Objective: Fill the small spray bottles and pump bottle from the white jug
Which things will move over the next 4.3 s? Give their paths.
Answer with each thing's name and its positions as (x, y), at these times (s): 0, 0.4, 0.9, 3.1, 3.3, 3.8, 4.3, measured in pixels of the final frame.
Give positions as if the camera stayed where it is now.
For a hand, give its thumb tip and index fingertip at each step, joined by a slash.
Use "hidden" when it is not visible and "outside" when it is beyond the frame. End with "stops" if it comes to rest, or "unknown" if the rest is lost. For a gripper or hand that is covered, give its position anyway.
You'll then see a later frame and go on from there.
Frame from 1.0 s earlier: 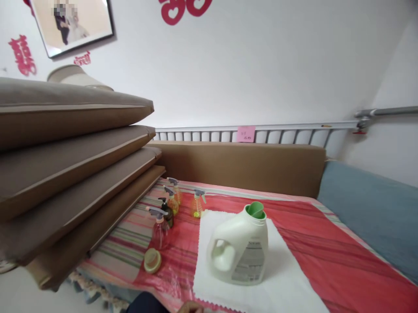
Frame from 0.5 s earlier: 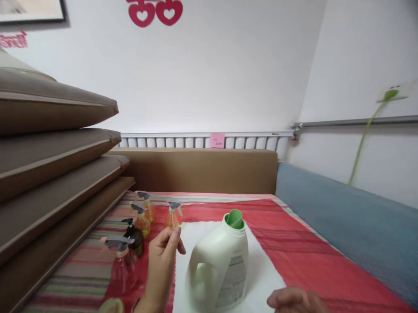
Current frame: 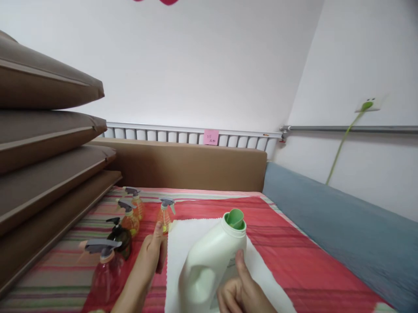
grey and green spray head with tube: (167, 204) (167, 204) (167, 204) (167, 204) (167, 204) (166, 203) (181, 207)
left hand: (161, 223)/(162, 264) (164, 225)/(166, 268) (171, 230)/(170, 229) (169, 247)/(169, 244) (168, 248)/(168, 245) (164, 251)/(165, 245) (162, 252)/(163, 244)
right hand: (236, 250)/outside (232, 246)/(239, 308) (197, 287)/(197, 273) unknown

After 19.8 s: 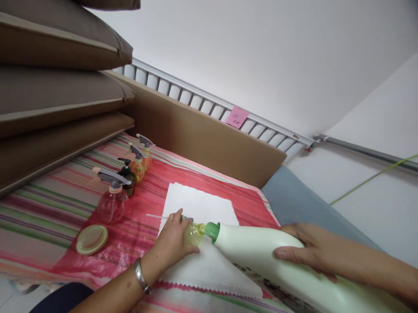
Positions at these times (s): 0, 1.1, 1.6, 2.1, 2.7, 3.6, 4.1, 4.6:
white jug with green spout: (281, 265) hidden (283, 269) (289, 236) (266, 213) (246, 207) stops
small clear yellow bottle: (192, 235) (192, 235) (188, 234) (186, 232) (186, 234) (189, 235) (191, 242) (194, 245)
grey and green spray head with tube: (185, 218) (185, 218) (185, 218) (185, 218) (185, 218) (185, 218) (191, 220) (194, 221)
left hand: (198, 253)/(194, 222) (198, 252)/(193, 222) (193, 244)/(189, 218) (186, 237)/(185, 218) (185, 238)/(186, 220) (192, 247)/(191, 222) (190, 261)/(196, 226) (194, 268)/(201, 229)

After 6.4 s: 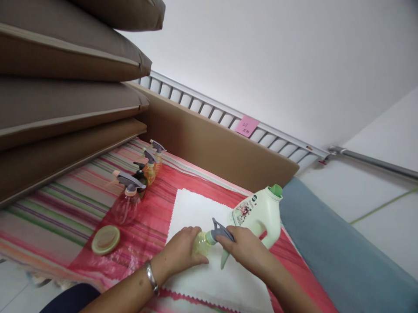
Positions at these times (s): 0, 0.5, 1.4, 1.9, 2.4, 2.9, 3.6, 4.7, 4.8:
grey and green spray head with tube: (221, 233) (221, 235) (224, 240) (223, 243) (217, 226) (214, 225) (218, 237) (216, 231) (217, 232)
right hand: (219, 234)/(227, 245) (217, 238)/(222, 242) (223, 218)/(217, 221) (227, 241)/(213, 239) (211, 231)/(216, 235) (235, 221)/(212, 209) (219, 241)/(219, 241) (231, 224)/(207, 221) (226, 227)/(204, 226)

